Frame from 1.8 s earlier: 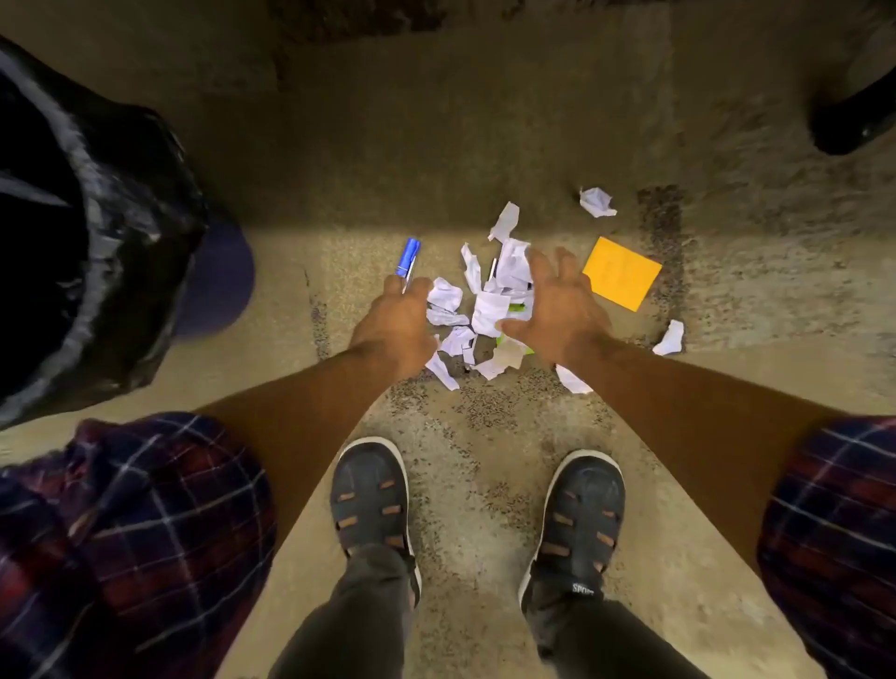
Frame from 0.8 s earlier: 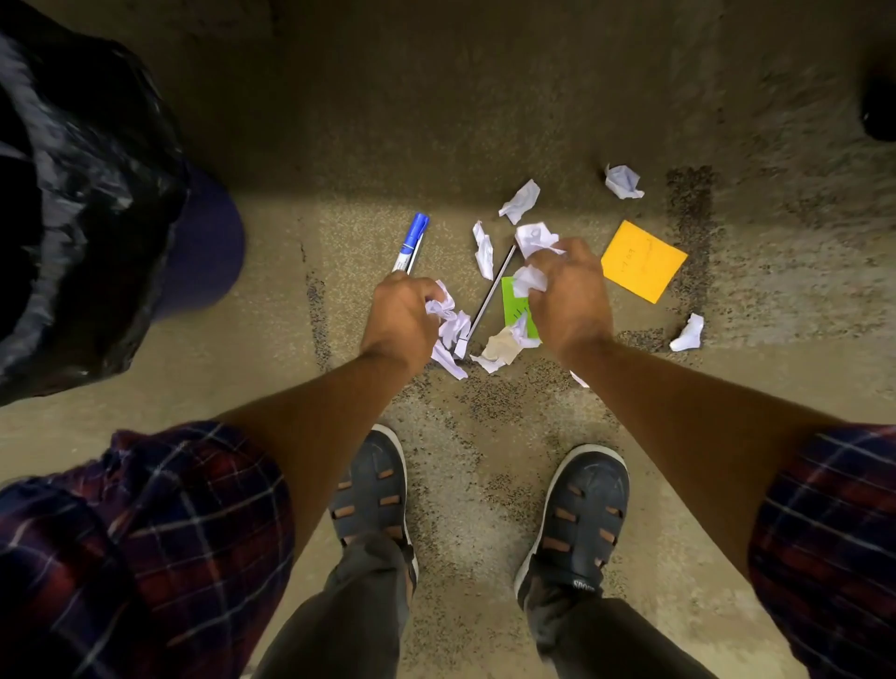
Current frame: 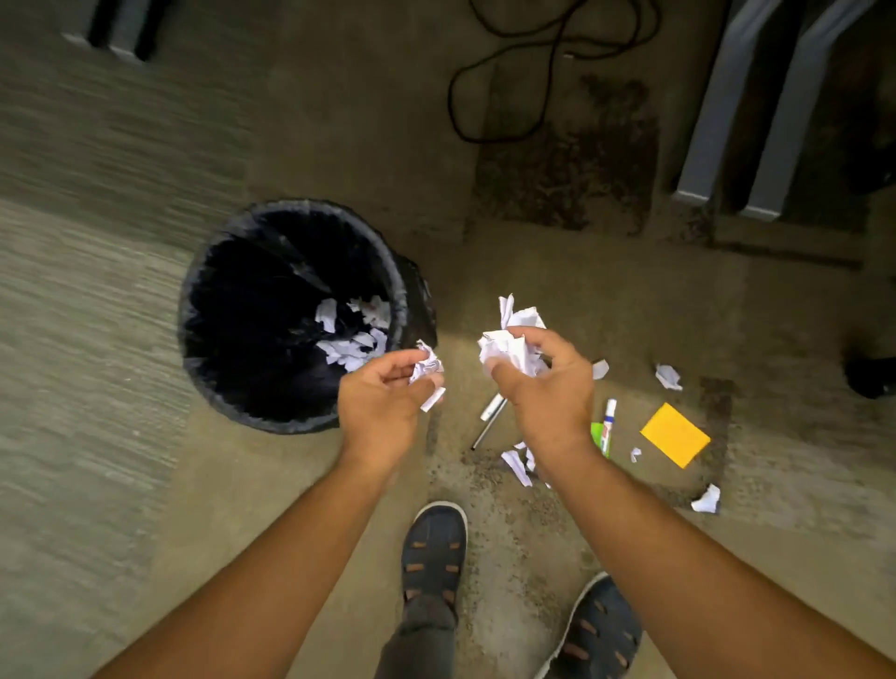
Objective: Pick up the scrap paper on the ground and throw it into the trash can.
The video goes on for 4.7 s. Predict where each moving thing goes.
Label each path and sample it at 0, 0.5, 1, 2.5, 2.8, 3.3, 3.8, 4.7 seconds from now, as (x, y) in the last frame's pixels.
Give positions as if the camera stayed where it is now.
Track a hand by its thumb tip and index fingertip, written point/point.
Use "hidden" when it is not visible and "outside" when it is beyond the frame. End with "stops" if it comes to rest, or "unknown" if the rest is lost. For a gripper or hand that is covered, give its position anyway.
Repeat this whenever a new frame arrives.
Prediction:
small bunch of paper scraps: (428, 371) (277, 354) (306, 343) hidden hidden hidden hidden hidden
large bunch of paper scraps: (511, 342) (332, 328) (354, 342) stops
white paper scrap: (707, 498) (707, 498) hidden (704, 494) (689, 480) hidden hidden (563, 544)
torn white paper strips: (518, 463) hidden hidden (526, 438) (519, 454) (524, 443) (511, 451) (477, 470)
beige paper scrap: (567, 472) (567, 472) (567, 472) (567, 472) (567, 472) (567, 472) (571, 486) (462, 427)
tiny white paper bit: (636, 454) (636, 454) (636, 454) (636, 454) (636, 454) (635, 452) (646, 471) (565, 439)
left hand: (439, 380)/(429, 358) (293, 355)/(274, 341) (280, 333)/(271, 319) (546, 446)/(529, 440) (530, 450)/(524, 445) (542, 447)/(536, 452) (567, 486)/(554, 472) (477, 436)/(470, 445)
right hand: (490, 359)/(503, 333) (299, 344)/(310, 316) (347, 314)/(358, 300) (698, 486)/(721, 495) (692, 481)/(695, 480) (629, 453)/(642, 445) (645, 470)/(646, 474) (542, 438)/(536, 433)

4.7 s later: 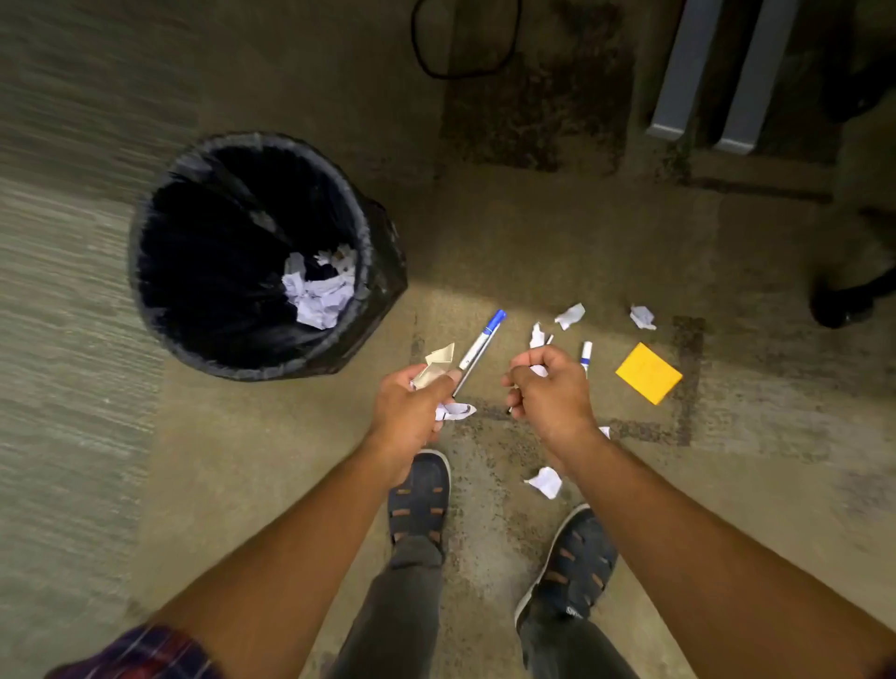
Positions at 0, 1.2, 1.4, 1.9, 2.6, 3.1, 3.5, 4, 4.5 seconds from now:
white paper scrap: (545, 482) (545, 482) (545, 482) (545, 482) (545, 482) (545, 482) (549, 485) (534, 437) (343, 349)
beige paper scrap: (435, 365) hidden hidden (287, 301) stops
small crumpled paper scrap: (558, 405) (558, 405) (558, 405) (558, 405) (563, 419) (546, 422) (532, 425) (513, 428) hidden
wide white paper scrap: (603, 433) (603, 433) (603, 433) (603, 433) (596, 435) (614, 434) (626, 438) (612, 428) (413, 336)
left hand: (450, 373)/(444, 382) (228, 263)/(264, 270) (291, 252)/(326, 255) (518, 364)/(515, 352) (560, 423)/(559, 408) (567, 455)/(547, 433) (551, 476)/(542, 465) (521, 433)/(527, 425) (324, 319)/(337, 325)
right hand: (515, 372)/(509, 366) (387, 270)/(380, 262) (474, 293)/(462, 291) (641, 428)/(640, 420) (596, 445)/(604, 431) (609, 440)/(619, 438) (616, 442)/(622, 428) (600, 431)/(596, 418) (408, 324)/(403, 304)

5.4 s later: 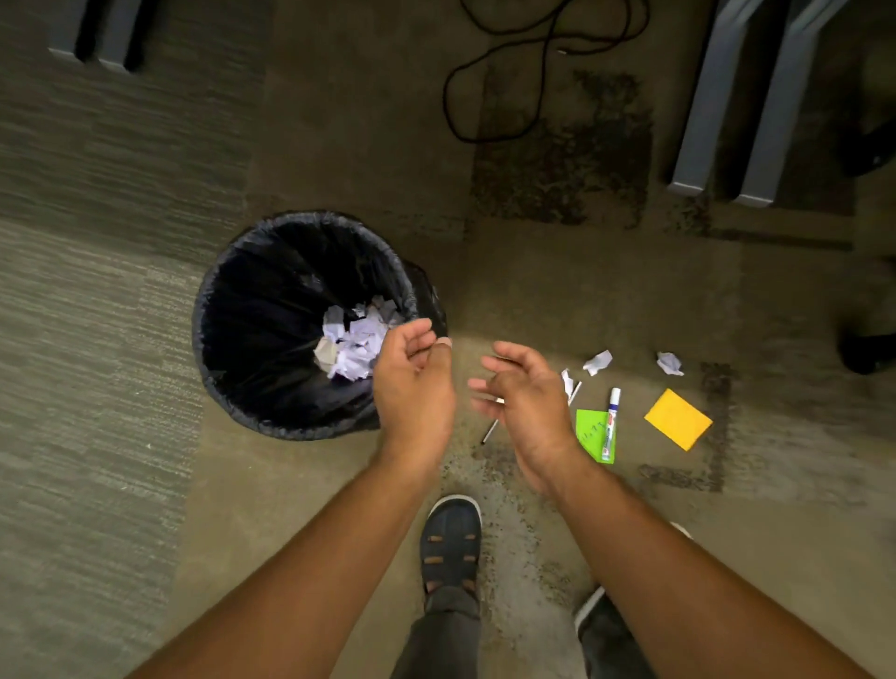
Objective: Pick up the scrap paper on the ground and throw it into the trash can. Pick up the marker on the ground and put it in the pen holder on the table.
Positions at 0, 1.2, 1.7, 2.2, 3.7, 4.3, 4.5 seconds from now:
crumpled white paper scrap: (669, 364) (667, 358) (688, 349) (676, 361) hidden hidden hidden
left hand: (446, 345)/(440, 327) (564, 372)/(565, 371) (611, 361)/(586, 365) (582, 367)/(585, 366) (394, 327)/(397, 320) (510, 385)/(510, 378) (508, 386)/(511, 381)
right hand: (502, 381)/(499, 354) (672, 369)/(677, 358) (694, 362)/(693, 353) (672, 360)/(675, 367) (438, 380)/(448, 352) (607, 424)/(615, 417) (623, 426)/(634, 427)

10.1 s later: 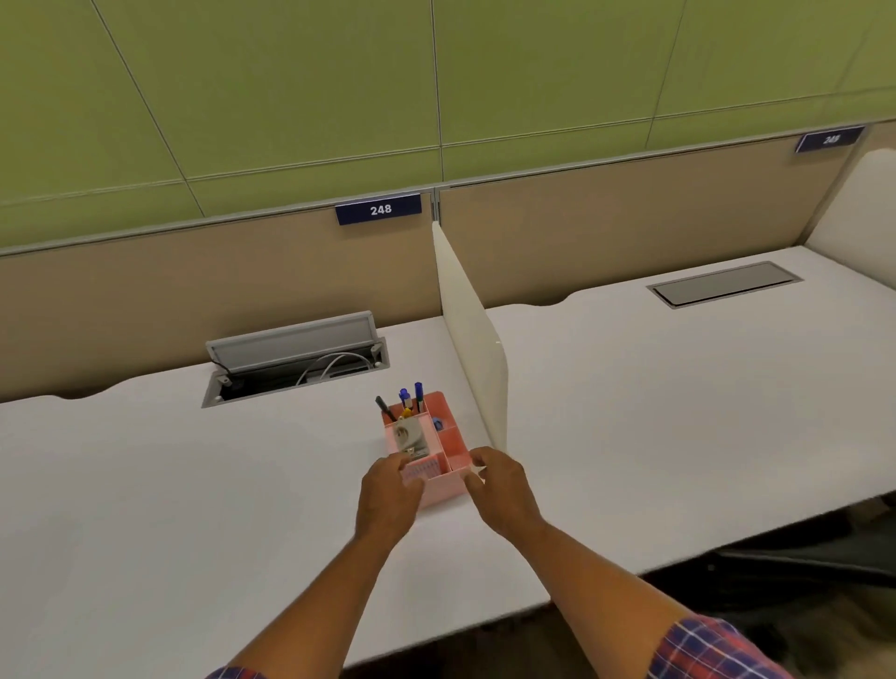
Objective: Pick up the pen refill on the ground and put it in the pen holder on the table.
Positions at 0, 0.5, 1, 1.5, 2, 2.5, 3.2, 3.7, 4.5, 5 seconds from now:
thin silver pen refill: outside outside outside outside outside outside outside outside outside (459, 455)
thin silver pen refill: outside outside outside outside outside outside outside outside outside (464, 452)
left hand: (419, 478)/(411, 457) outside/(495, 659) outside outside outside outside outside outside outside (456, 446)/(450, 434)
right hand: (465, 469)/(465, 458) outside/(574, 630) outside outside outside outside outside outside outside (465, 451)/(461, 455)

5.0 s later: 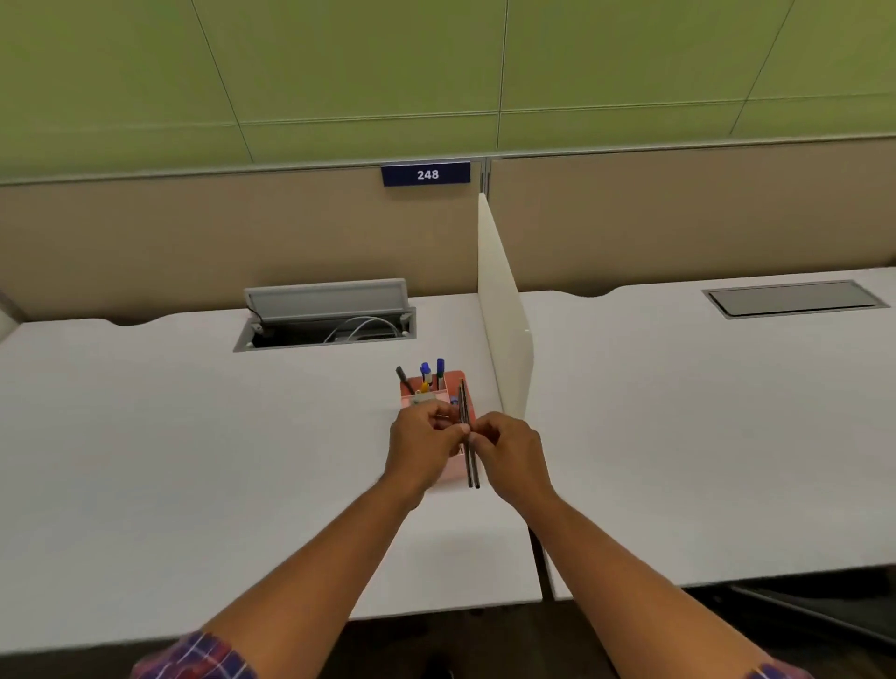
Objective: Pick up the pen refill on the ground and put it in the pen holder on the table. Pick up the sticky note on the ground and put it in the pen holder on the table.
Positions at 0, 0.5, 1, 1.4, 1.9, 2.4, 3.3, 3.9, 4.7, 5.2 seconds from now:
thin silver pen refill: (465, 437) (453, 384) (459, 416) (462, 416) (462, 416) (462, 416) hidden hidden hidden hidden
thin silver pen refill: (472, 434) (463, 389) (466, 421) (468, 416) (468, 416) (468, 416) hidden hidden hidden hidden
left hand: (464, 427)/(460, 414) (457, 383)/(457, 384) (460, 410)/(461, 414) (450, 412)/(455, 415) (470, 493)/(459, 474) outside/(494, 666) outside outside outside outside
right hand: (472, 433)/(468, 436) (469, 392)/(461, 393) (471, 420)/(468, 424) (469, 429)/(470, 428) (491, 508)/(511, 468) outside/(596, 673) outside outside outside outside

